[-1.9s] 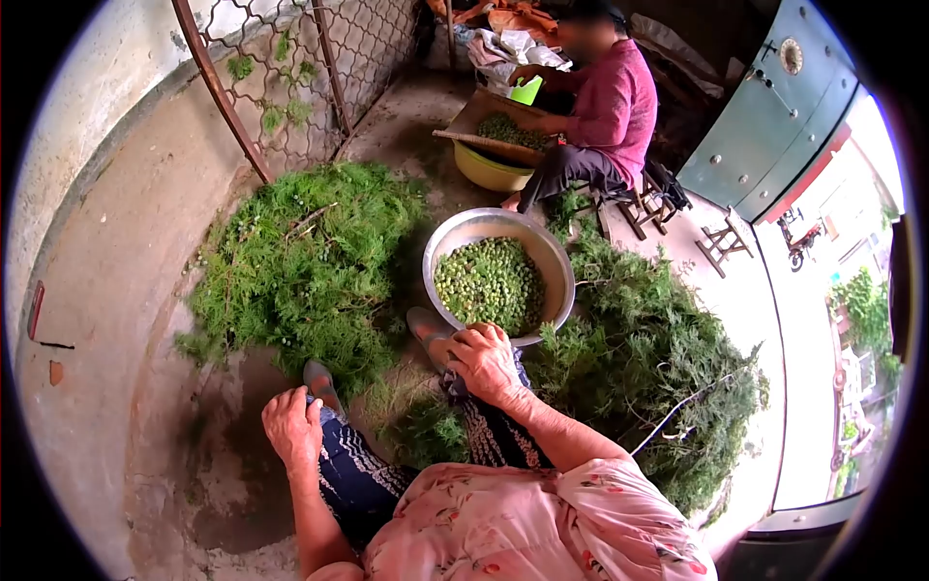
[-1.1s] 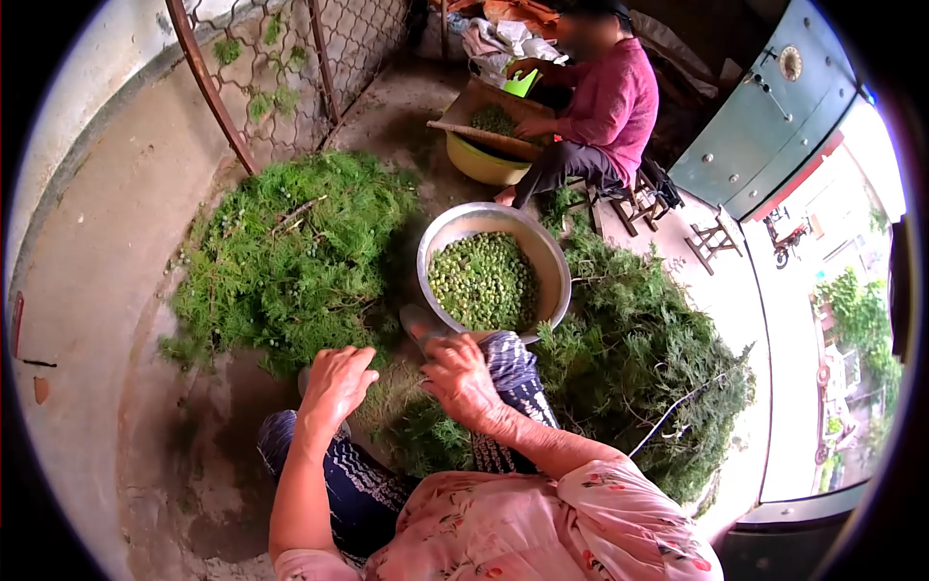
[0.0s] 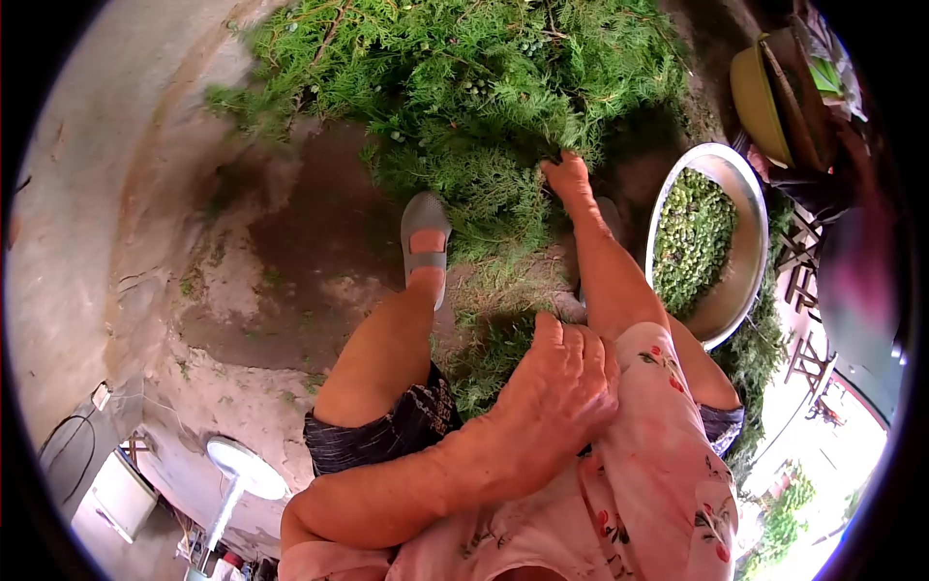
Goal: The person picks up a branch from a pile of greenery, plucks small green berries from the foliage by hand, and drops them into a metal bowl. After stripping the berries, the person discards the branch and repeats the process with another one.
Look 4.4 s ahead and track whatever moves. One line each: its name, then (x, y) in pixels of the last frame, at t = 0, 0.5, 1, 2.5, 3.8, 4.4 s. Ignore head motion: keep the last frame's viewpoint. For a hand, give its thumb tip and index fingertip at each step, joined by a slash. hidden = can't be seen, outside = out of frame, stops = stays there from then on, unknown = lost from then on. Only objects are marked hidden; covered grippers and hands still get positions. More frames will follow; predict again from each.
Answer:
leafy cypress branch with thin curved stem: (508, 123) (514, 115) (500, 176) (546, 466) (590, 515) (579, 526)
left hand: (575, 388)/(590, 342) (577, 400)/(592, 359) (575, 413)/(592, 372) (514, 475)/(513, 467) (600, 524)/(597, 513) (581, 535)/(583, 509)
right hand: (538, 164)/(552, 152) (548, 167)/(553, 164) (550, 245)/(542, 247) (633, 495)/(640, 487) (638, 467)/(634, 460) (678, 448)/(667, 445)

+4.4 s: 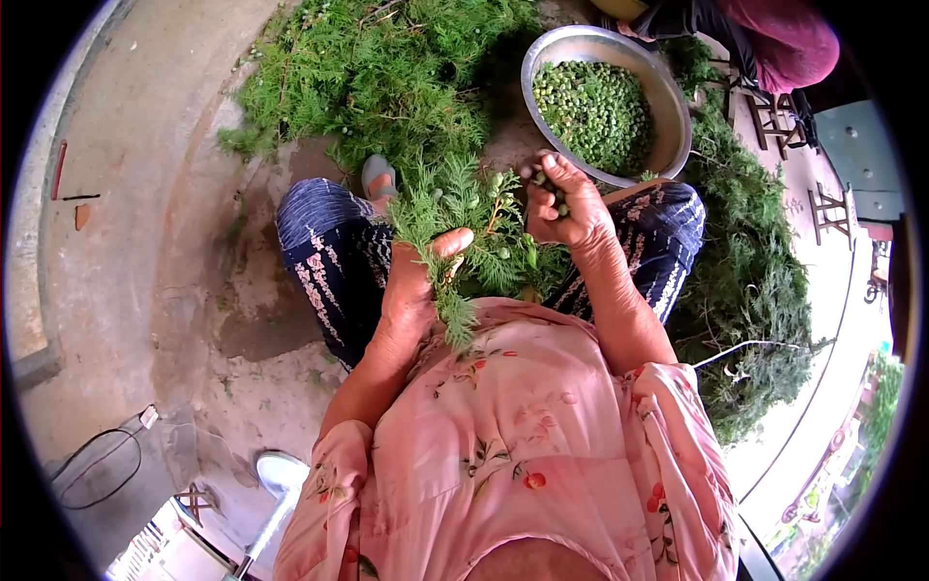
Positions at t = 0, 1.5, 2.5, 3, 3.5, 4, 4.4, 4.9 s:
leafy cypress branch with thin curved stem: (464, 232) (462, 218) (435, 213) (433, 224) (461, 239) (456, 237) (447, 239) (449, 239)
handful of small green berries: (549, 193) (614, 139) hidden hidden hidden hidden hidden hidden
left hand: (467, 237)/(459, 213) (450, 222)/(444, 206) (419, 212)/(423, 215) (446, 220)/(435, 202) (463, 244)/(458, 222) (454, 219)/(453, 211) (455, 235)/(459, 229) (467, 242)/(461, 223)
right hand: (551, 153)/(542, 161) (629, 119)/(618, 123) (667, 106)/(683, 91) (472, 234)/(461, 177) (532, 252)/(518, 227) (512, 192)/(509, 170) (451, 223)/(457, 195) (497, 181)/(488, 168)

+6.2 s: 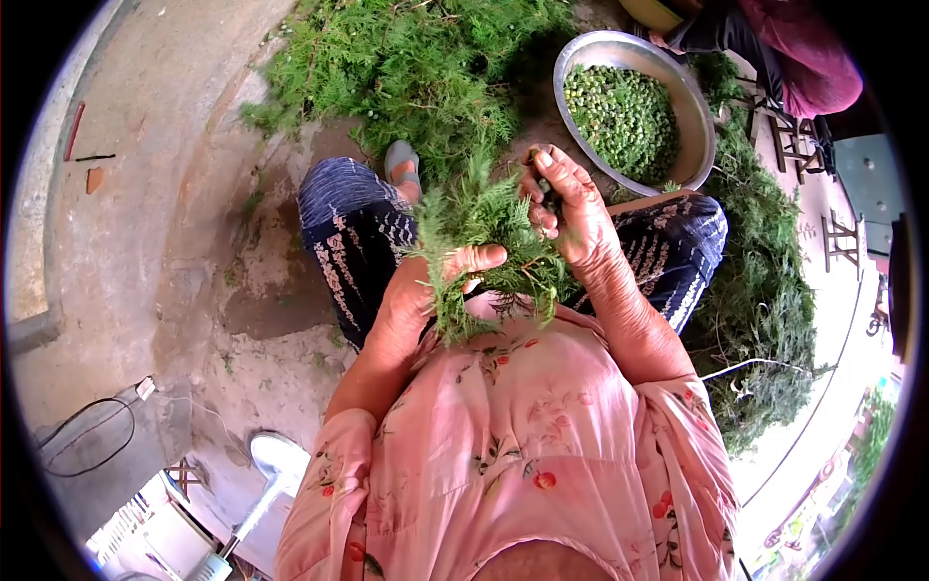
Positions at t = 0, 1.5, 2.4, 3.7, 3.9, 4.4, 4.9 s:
leafy cypress branch with thin curved stem: (483, 240) (472, 235) (466, 221) (420, 139) (431, 132) (452, 129) (474, 144)
handful of small green berries: (547, 193) hidden (578, 193) (718, 124) (719, 128) hidden hidden
left hand: (505, 248)/(508, 221) (500, 240)/(503, 221) (467, 210)/(467, 200) (367, 137)/(398, 130) (369, 137)/(406, 129) (411, 134)/(447, 122) (413, 135)/(405, 122)
right hand: (544, 154)/(532, 167) (532, 192)/(516, 206) (584, 163)/(572, 176) (738, 117)/(721, 111) (738, 122)/(726, 119) (596, 126)/(620, 63) (520, 194)/(509, 179)

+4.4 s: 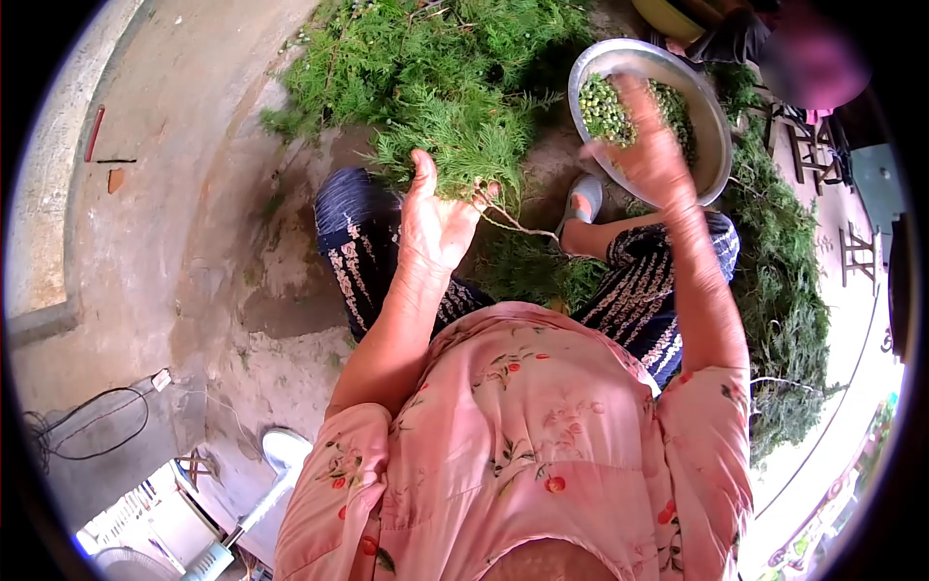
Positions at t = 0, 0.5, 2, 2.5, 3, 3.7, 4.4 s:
leafy cypress branch with thin curved stem: (457, 145) (480, 159) hidden hidden hidden hidden hidden
leafy cypress branch with forked stem: hidden hidden hidden hidden (446, 78) (413, 57) (353, 18)
left hand: (416, 151)/(453, 138) (418, 152)/(414, 137) (434, 211)/(439, 200) (387, 90)/(390, 81) (477, 133)/(479, 119) (428, 82)/(421, 82) (348, 26)/(347, 31)
right hand: (603, 141)/(626, 76) (525, 210)/(514, 194) (501, 306)/(492, 287) (464, 246)/(460, 229) (477, 95)/(479, 99) (443, 71)/(446, 77) (383, 68)/(387, 71)

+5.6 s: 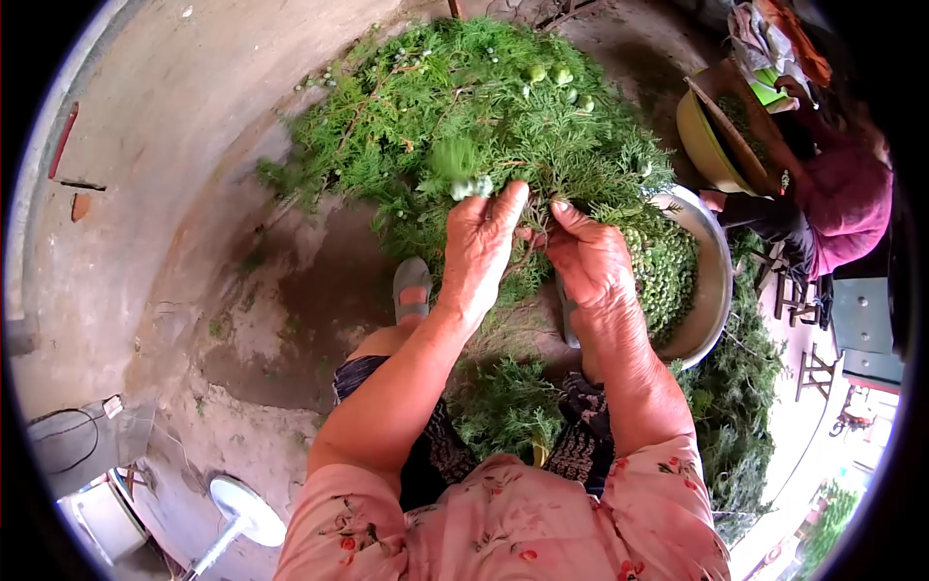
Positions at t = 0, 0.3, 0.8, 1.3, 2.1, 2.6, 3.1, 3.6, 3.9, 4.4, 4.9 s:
leafy cypress branch with forked stem: (540, 163) (522, 175) (503, 210) (517, 227) (536, 229) (534, 239) (528, 235) (534, 244) (527, 239) (538, 239) (531, 232)
handful of small green berries: hidden hidden hidden hidden hidden hidden hidden hidden (580, 256) (566, 242) (597, 231)
left hand: (523, 190)/(524, 205) (488, 168)/(480, 158) (500, 189)/(499, 163) (539, 239)/(537, 234) (505, 194)/(501, 188) (563, 249)/(549, 208) (552, 239)/(547, 213) (554, 241)/(552, 220) (545, 230)/(543, 210) (545, 220)/(548, 211) (528, 202)/(551, 203)
right hand: (563, 198)/(557, 182) (544, 209)/(533, 197) (562, 216)/(598, 170) (554, 182)/(553, 196) (614, 214)/(593, 199) (583, 200)/(578, 210) (601, 188)/(587, 194) (554, 206)/(571, 204) (583, 198)/(566, 204) (575, 199)/(564, 209) (622, 190)/(591, 199)

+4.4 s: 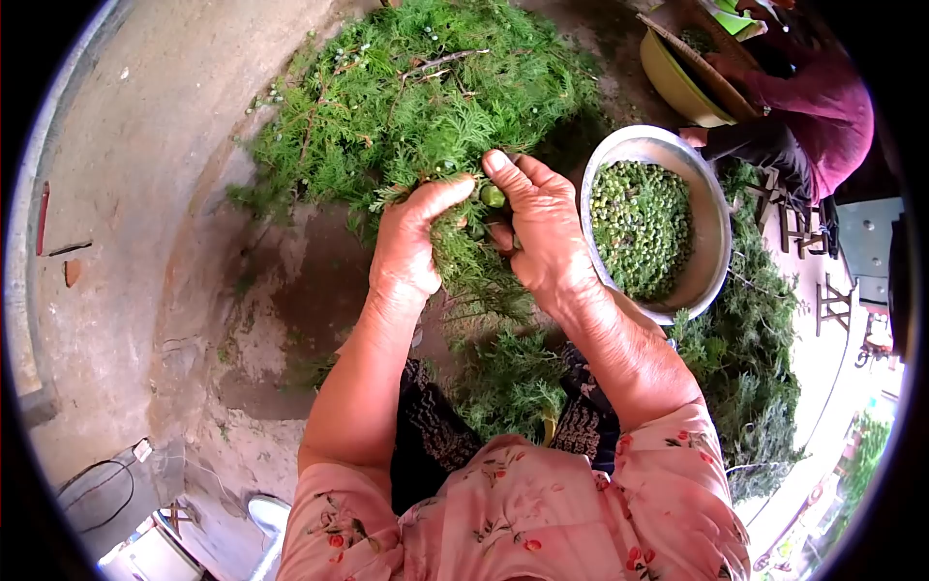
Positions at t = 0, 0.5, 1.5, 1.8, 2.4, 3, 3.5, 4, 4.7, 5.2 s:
leafy cypress branch with forked stem: (462, 206) (449, 200) (462, 197) (464, 213) (469, 210) (499, 209) (506, 214) (515, 212) (439, 186) (456, 184)
handful of small green berries: (496, 203) (528, 184) hidden hidden hidden hidden hidden hidden hidden hidden
left hand: (462, 184)/(470, 174) (436, 169)/(467, 165) (475, 193)/(480, 175) (489, 205)/(491, 196) (411, 153)/(430, 166) (481, 172)/(499, 176) (435, 150)/(452, 161) (455, 153)/(482, 165) (343, 142)/(354, 135) (363, 135)/(387, 128)
right hand: (495, 155)/(488, 168) (545, 132)/(514, 150) (503, 167)/(500, 158) (487, 166)/(488, 156) (724, 178)/(698, 172) (518, 186)/(521, 161) (597, 130)/(586, 136) (518, 184)/(499, 172) (711, 166)/(708, 147) (494, 233)/(484, 238)

